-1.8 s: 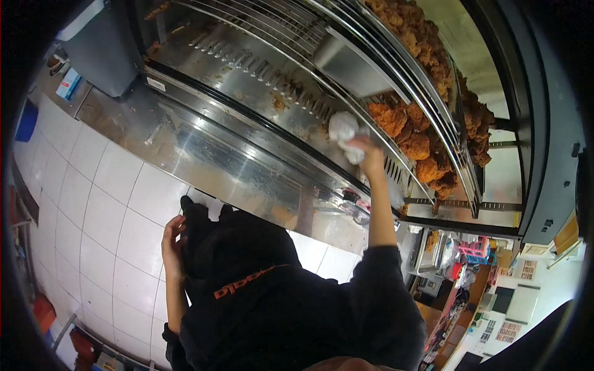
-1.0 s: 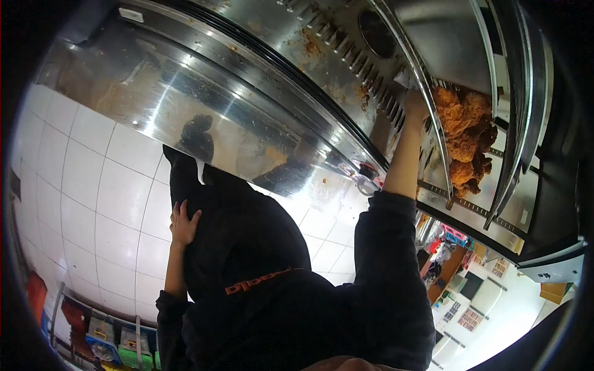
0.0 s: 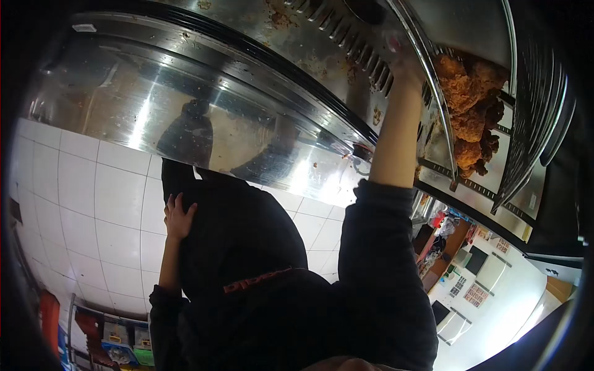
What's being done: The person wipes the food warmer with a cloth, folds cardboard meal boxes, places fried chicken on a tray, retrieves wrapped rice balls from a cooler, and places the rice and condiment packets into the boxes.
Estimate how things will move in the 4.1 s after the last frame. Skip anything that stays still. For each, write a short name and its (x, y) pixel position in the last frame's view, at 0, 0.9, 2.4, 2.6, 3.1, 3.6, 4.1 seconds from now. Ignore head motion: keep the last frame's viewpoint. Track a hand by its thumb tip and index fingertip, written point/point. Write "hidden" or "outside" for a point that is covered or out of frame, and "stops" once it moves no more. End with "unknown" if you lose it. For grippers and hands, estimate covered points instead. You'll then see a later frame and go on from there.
white cleaning cloth: (394, 43) (378, 21) (365, 21) outside outside (295, 29) (189, 102)
left hand: (195, 205)/(180, 194) (188, 208)/(174, 197) (179, 190)/(168, 182) (158, 190)/(150, 189) (131, 206)/(127, 204) (76, 177)/(78, 162) (156, 147)/(180, 68)
right hand: (403, 41)/(408, 34) (386, 36)/(390, 23) (365, 25)/(368, 22) (274, 32)/(259, 8) outside (307, 57)/(328, 38) (178, 155)/(200, 113)

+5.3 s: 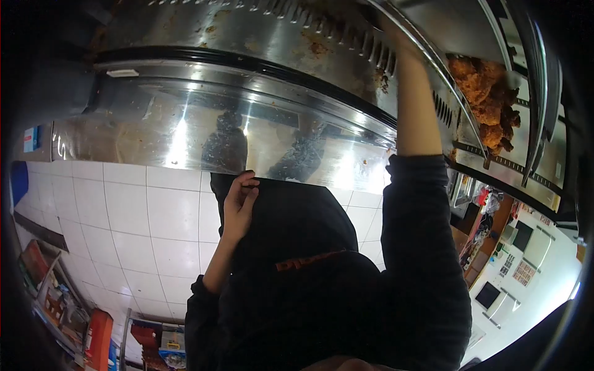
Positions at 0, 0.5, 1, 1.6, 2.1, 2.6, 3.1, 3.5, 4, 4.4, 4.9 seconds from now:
white cleaning cloth: hidden (385, 36) hidden hidden hidden hidden (375, 21) (359, 20) (365, 6) (369, 17) (362, 7)
left hand: (256, 192)/(253, 174) (252, 190)/(252, 175) (234, 198)/(235, 184) (201, 205)/(203, 193) (204, 219)/(206, 207) (197, 225)/(198, 216) (189, 215)/(191, 204) (177, 208)/(181, 198) (172, 213)/(174, 202) (175, 212)/(176, 201) (182, 212)/(182, 201)
right hand: (371, 17)/(374, 8) (393, 53)/(406, 43) (388, 45)/(391, 37) (430, 62)/(433, 59) (406, 33)/(423, 36) (397, 22)/(407, 20) (376, 20)/(383, 23) (361, 9)/(358, 12) (360, 5)/outside (379, 13)/outside (369, 14)/outside

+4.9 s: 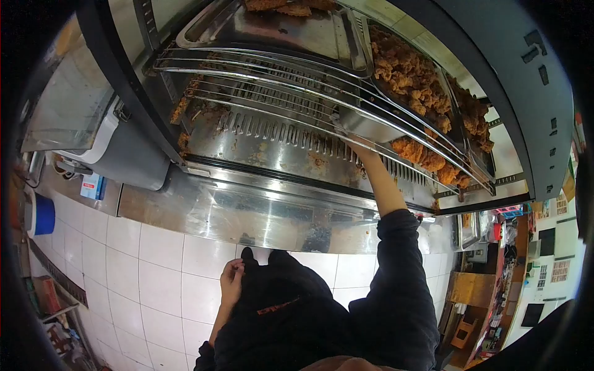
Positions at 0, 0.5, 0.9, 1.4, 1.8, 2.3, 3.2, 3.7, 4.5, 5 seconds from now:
white cleaning cloth: (339, 125) (338, 123) (340, 128) (349, 138) (358, 148) (369, 163) (273, 226) (351, 156) (358, 168) (384, 190)
round steel bowl with greasy residue: hidden hidden hidden hidden hidden (351, 149) (268, 216) (263, 207) stops
left hand: (242, 267)/(241, 261) (243, 272)/(242, 265) (239, 277)/(238, 270) (237, 280)/(234, 271) (247, 272)/(245, 263) (249, 269)/(248, 258) (229, 272)/(230, 265) (230, 279)/(234, 274) (231, 277)/(229, 268) (278, 281)/(280, 270)
right hand: (344, 128)/(346, 114) (335, 124)/(343, 109) (339, 121)/(346, 107) (346, 132)/(351, 121) (363, 145)/(366, 135) (372, 172)/(370, 159) (287, 246)/(278, 238) (362, 158)/(362, 147) (363, 182)/(370, 177) (381, 197)/(388, 192)

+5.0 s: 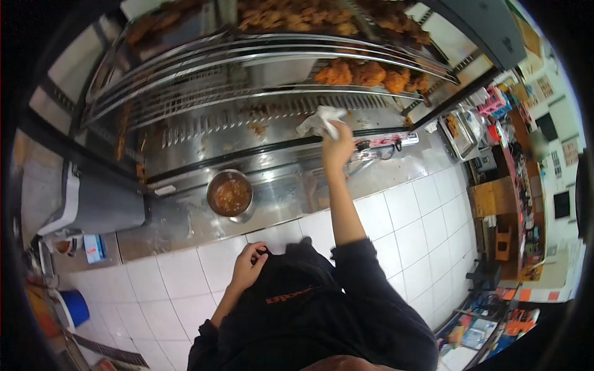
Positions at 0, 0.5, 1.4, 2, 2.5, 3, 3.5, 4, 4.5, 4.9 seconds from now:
white cleaning cloth: (321, 122) (330, 115) (379, 179) hidden hidden hidden hidden hidden hidden hidden
orange and blue cardboard meal box: hidden hidden hidden (521, 69) (521, 69) (522, 70) (533, 84) (515, 130) (492, 126) (491, 125)
left hand: (266, 256)/(264, 245) (317, 256)/(314, 245) (384, 189)/(377, 181) (481, 156)/(480, 149) (498, 136)/(497, 130) (502, 121)/(502, 117) (511, 114)/(511, 110) (509, 127)/(508, 125) (487, 135)/(486, 127) (493, 127)/(489, 122)
right hand: (329, 132)/(332, 124) (326, 126)/(319, 121) (416, 192)/(410, 184) (476, 168)/(475, 167) (526, 102)/(530, 101) (525, 89)/(527, 85) (540, 100)/(540, 98) (519, 132)/(518, 132) (494, 125)/(492, 127) (496, 123)/(492, 125)

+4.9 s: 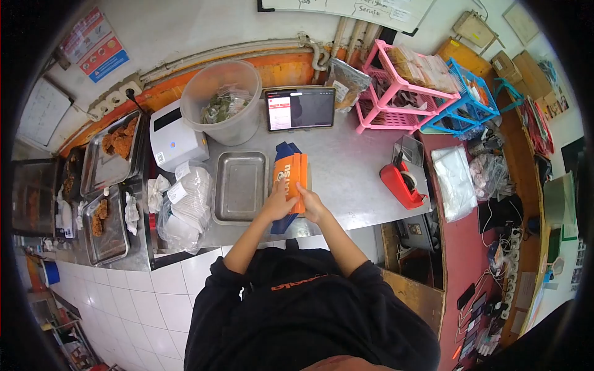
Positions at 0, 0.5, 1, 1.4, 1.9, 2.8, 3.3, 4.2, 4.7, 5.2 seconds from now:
orange and blue cardboard meal box: hidden (282, 181) (296, 188) (296, 188) (296, 188) (245, 218) (274, 237) (275, 239) (273, 238) (255, 245)
orange and blue cardboard meal box: (291, 184) (296, 177) (344, 190) (334, 180) (377, 181) (364, 176) stops
left hand: (292, 193)/(282, 176) (286, 198)/(273, 174) (312, 190)/(293, 161) (325, 203)/(313, 179) (290, 190)/(265, 169) (230, 257)/(219, 237) (256, 262)/(254, 246) (259, 262)/(256, 246) (258, 263)/(255, 247) (233, 267)/(231, 251)
right hand: (299, 181)/(288, 186) (288, 193)/(286, 191) (340, 193)/(340, 193) (331, 196)/(330, 195) (376, 188)/(377, 183) (260, 198)/(264, 198) (288, 227)/(291, 227) (289, 235)/(289, 231) (287, 235)/(288, 232) (298, 249)/(305, 246)

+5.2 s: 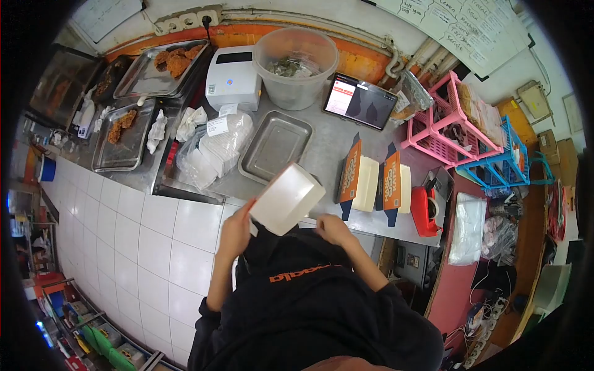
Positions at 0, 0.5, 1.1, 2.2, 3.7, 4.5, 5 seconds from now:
orange and blue cardboard meal box: (286, 198) (282, 196) (299, 206) (334, 183) stops
left hand: (248, 216)/(253, 199) (236, 215)/(243, 201) (270, 226)/(278, 214) (327, 218)/(322, 185) (337, 235)/(331, 194) (329, 227)/(318, 187) (330, 231)/(317, 190)
right hand: (314, 227)/(322, 226) (324, 180)/(321, 177) (312, 188)/(316, 179) (395, 187)/(364, 152) (356, 206)/(310, 172) (385, 188)/(355, 156) (369, 193)/(342, 162)

